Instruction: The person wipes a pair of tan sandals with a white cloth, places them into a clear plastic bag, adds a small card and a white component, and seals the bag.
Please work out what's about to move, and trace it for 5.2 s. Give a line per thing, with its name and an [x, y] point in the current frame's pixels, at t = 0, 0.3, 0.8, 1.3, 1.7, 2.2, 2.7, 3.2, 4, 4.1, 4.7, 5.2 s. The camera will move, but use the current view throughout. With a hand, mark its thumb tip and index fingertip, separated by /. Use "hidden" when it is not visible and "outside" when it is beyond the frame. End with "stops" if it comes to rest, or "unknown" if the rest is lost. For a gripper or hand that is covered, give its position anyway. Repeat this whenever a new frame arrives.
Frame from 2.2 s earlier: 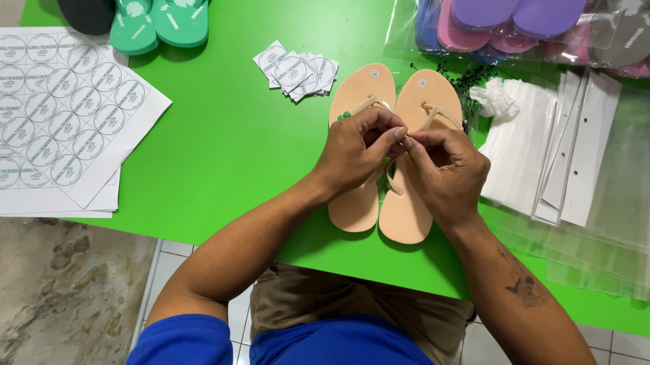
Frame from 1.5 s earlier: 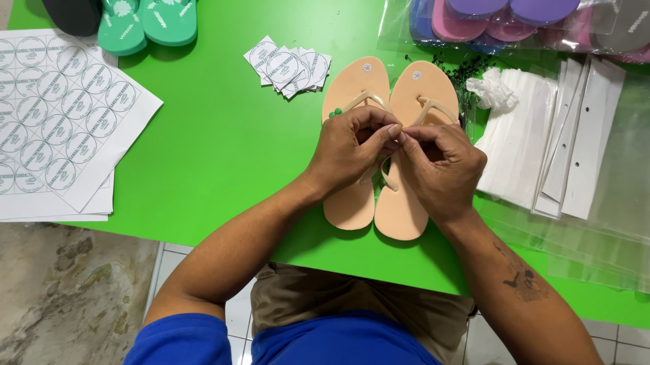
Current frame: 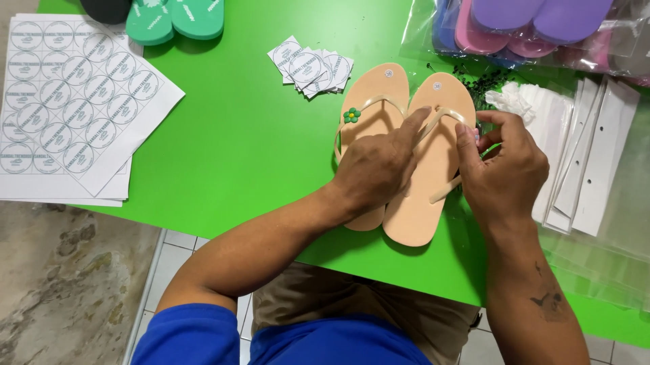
tan sandal with green flower: [370, 144] [367, 139] [333, 45] stops
tan sandal with pink flower: [429, 158] [431, 152] [403, 48] [391, 51] stops
clear plastic bag with white header: hidden hidden hidden hidden hidden hidden [620, 181] [574, 294] outside hidden [533, 150] [537, 160]
left hand: [412, 146]/[426, 111] [401, 146]/[430, 109] [372, 42]/[384, 1] [388, 47]/outside [474, 182]/[494, 147] [458, 183]/[480, 167] [467, 185]/[478, 163] [485, 191]/[485, 179] [507, 217]/[513, 211] [483, 178]/[483, 165] [377, 61]/[375, 63] [372, 58]/[377, 81]
right hand: [460, 124]/[480, 119] [478, 126]/[502, 107] [527, 130]/[525, 113] [514, 129]/[513, 117] [603, 134]/[628, 134] [579, 174]/[602, 181] [614, 176]/[623, 190] [514, 248]/[530, 224] unknown

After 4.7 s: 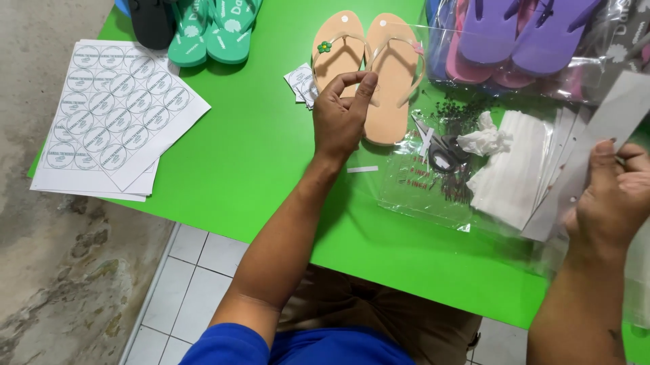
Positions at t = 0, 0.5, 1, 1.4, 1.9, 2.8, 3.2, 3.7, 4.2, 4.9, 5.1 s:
tan sandal with green flower: [338, 73] [338, 73] [338, 73] [338, 73] [338, 73] [338, 73] [342, 67] [367, 23] [405, 41] [388, 15] [406, 27]
tan sandal with pink flower: [389, 79] [389, 79] [389, 79] [389, 79] [389, 79] [389, 79] [391, 71] [440, 25] [474, 60] [473, 49] [474, 60]
clear plastic bag with white header: [487, 137] [477, 143] [473, 147] [387, 181] [360, 178] [354, 195] stops
left hand: [373, 79]/[372, 83] [369, 76]/[374, 97] [369, 78]/[375, 104] [293, 112]/[292, 120] [317, 147]/[291, 105] [335, 82]/[313, 90] [329, 68]/[316, 71] [353, 59]/[340, 48] [373, 68]/[360, 44] [357, 63]/[355, 45] [391, 81]/[385, 80]
right hand: [607, 143]/[613, 150] [594, 141]/[594, 157] [610, 144]/[596, 157] [497, 172]/[488, 187] [425, 192]/[448, 160] [417, 109]/[439, 92] [411, 83]/[418, 82] [462, 41]/[469, 42] [409, 88]/[430, 56] [418, 71]/[432, 49] [429, 72]/[435, 51]

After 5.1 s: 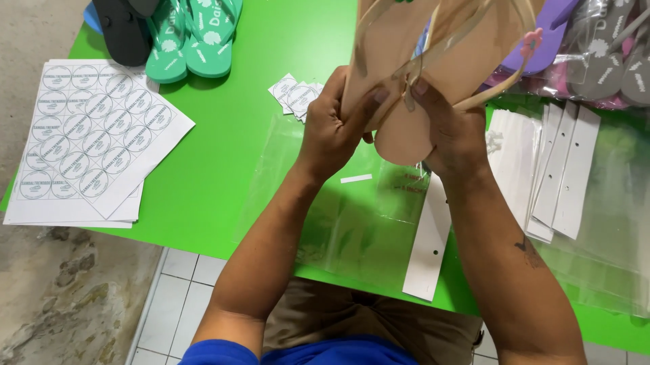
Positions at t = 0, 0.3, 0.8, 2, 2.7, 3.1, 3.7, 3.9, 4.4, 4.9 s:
tan sandal with green flower: [391, 35] [421, 51] [458, 85] [465, 89] [476, 83] [470, 94] [457, 88] [459, 86] [474, 89] [561, 113]
tan sandal with pink flower: [462, 66] [485, 84] [510, 110] [457, 147] [448, 154] [448, 159] [445, 152] [445, 152] [454, 160] [520, 182]
left hand: [381, 96]/[373, 92] [415, 126]/[405, 122] [436, 161]/[427, 157] [385, 102]/[387, 100] [382, 99]/[385, 99] [384, 101]/[391, 102] [379, 99]/[378, 106] [380, 99]/[380, 102] [387, 104]/[390, 104] [425, 123]/[422, 119]
right hand: [418, 83]/[423, 59] [435, 110]/[451, 90] [482, 124]/[490, 112] [550, 109]/[537, 113] [567, 109]/[549, 109] [553, 109]/[538, 115] [530, 115]/[519, 102] [530, 108]/[510, 106] [540, 120]/[541, 98] [615, 168]/[612, 150]

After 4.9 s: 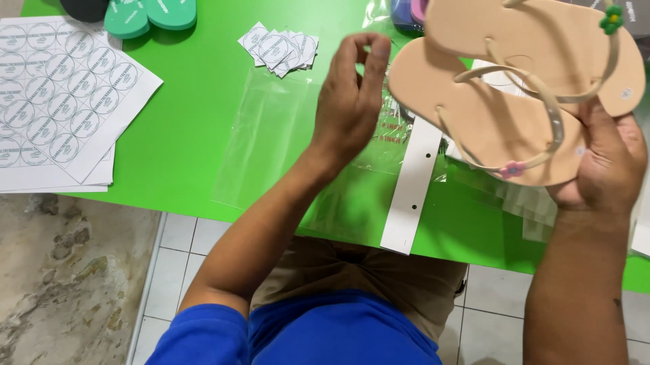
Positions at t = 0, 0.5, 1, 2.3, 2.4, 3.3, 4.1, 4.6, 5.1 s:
tan sandal with green flower: [536, 43] [601, 110] [575, 127] [529, 152] [520, 147] [417, 137] [386, 108] [369, 92] [327, 88]
tan sandal with pink flower: [490, 117] [552, 180] [533, 193] [498, 217] [497, 217] [392, 188] [354, 157] [340, 143] [321, 145]
clear plastic bag with white header: [325, 162] [325, 162] [328, 165] [312, 155] [319, 148] [329, 145] [367, 135] [378, 141] [356, 125]
left hand: [380, 49]/[384, 52] [415, 180]/[413, 148] [432, 178]/[410, 145] [395, 153]/[400, 120] [401, 156]/[408, 119] [413, 180]/[418, 132] [430, 220]/[448, 188] [471, 246]/[455, 186] [258, 95]/[257, 92]
right hand: [587, 95]/[587, 78] outside/[614, 160] [634, 184]/[591, 163] [603, 188]/[589, 196] [599, 182]/[583, 195] [482, 172]/[477, 152] [452, 195]/[451, 198] [432, 137]/[427, 105] [376, 100]/[376, 98]

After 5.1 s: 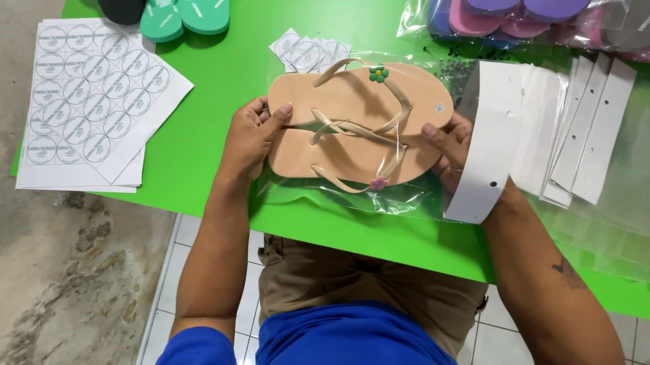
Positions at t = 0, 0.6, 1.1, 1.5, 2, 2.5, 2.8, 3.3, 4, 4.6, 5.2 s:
clear plastic bag with white header: [386, 137] [379, 140] [377, 144] [376, 145] [380, 146] [376, 147] [381, 145] [380, 148] [377, 148] [374, 147] [373, 144]
left hand: [290, 104]/[288, 101] [292, 115]/[282, 104] [319, 127]/[305, 91] [329, 139]/[310, 95] [326, 138]/[310, 94] [313, 108]/[304, 72] [312, 113]/[302, 77] [311, 115]/[301, 79] [281, 58]/[275, 49] [299, 51]/[288, 37] [316, 54]/[299, 38]
right hand: [415, 116]/[413, 113] [418, 127]/[432, 149] [414, 161]/[422, 108] [409, 170]/[411, 127] [500, 106]/[506, 142] [493, 69]/[489, 102] [484, 65]/[485, 84] [464, 182]/[490, 201] [466, 175]/[471, 190] [469, 173]/[471, 186] [470, 171]/[471, 191]

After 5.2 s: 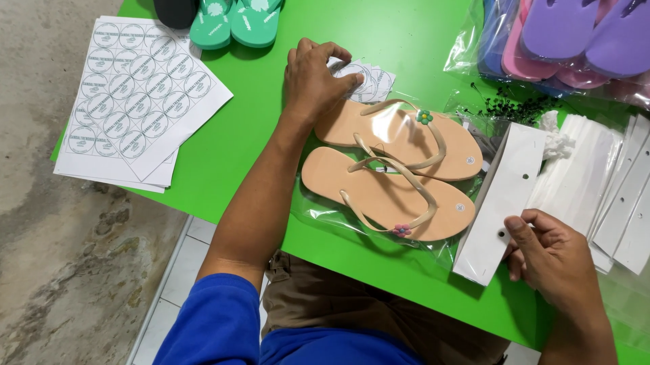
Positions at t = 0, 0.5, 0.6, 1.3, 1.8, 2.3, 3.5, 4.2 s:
small card with round logo: [351, 78] [363, 71] [354, 45] [379, 42] [465, 150] [487, 170] [590, 165] [538, 201]
left hand: [361, 78]/[346, 60] [360, 57]/[345, 57] [350, 38]/[340, 41] [375, 53]/[360, 25] [466, 163]/[448, 162] [474, 171]/[463, 176] [518, 265]/[517, 241] [544, 307]/[538, 257]
right hand: [509, 218]/[507, 239] [509, 219]/[508, 236] [509, 217]/[506, 236] [592, 206]/[580, 225] [481, 160]/[482, 165] [553, 150]/[506, 157] [615, 167]/[606, 179] [549, 196]/[549, 214]

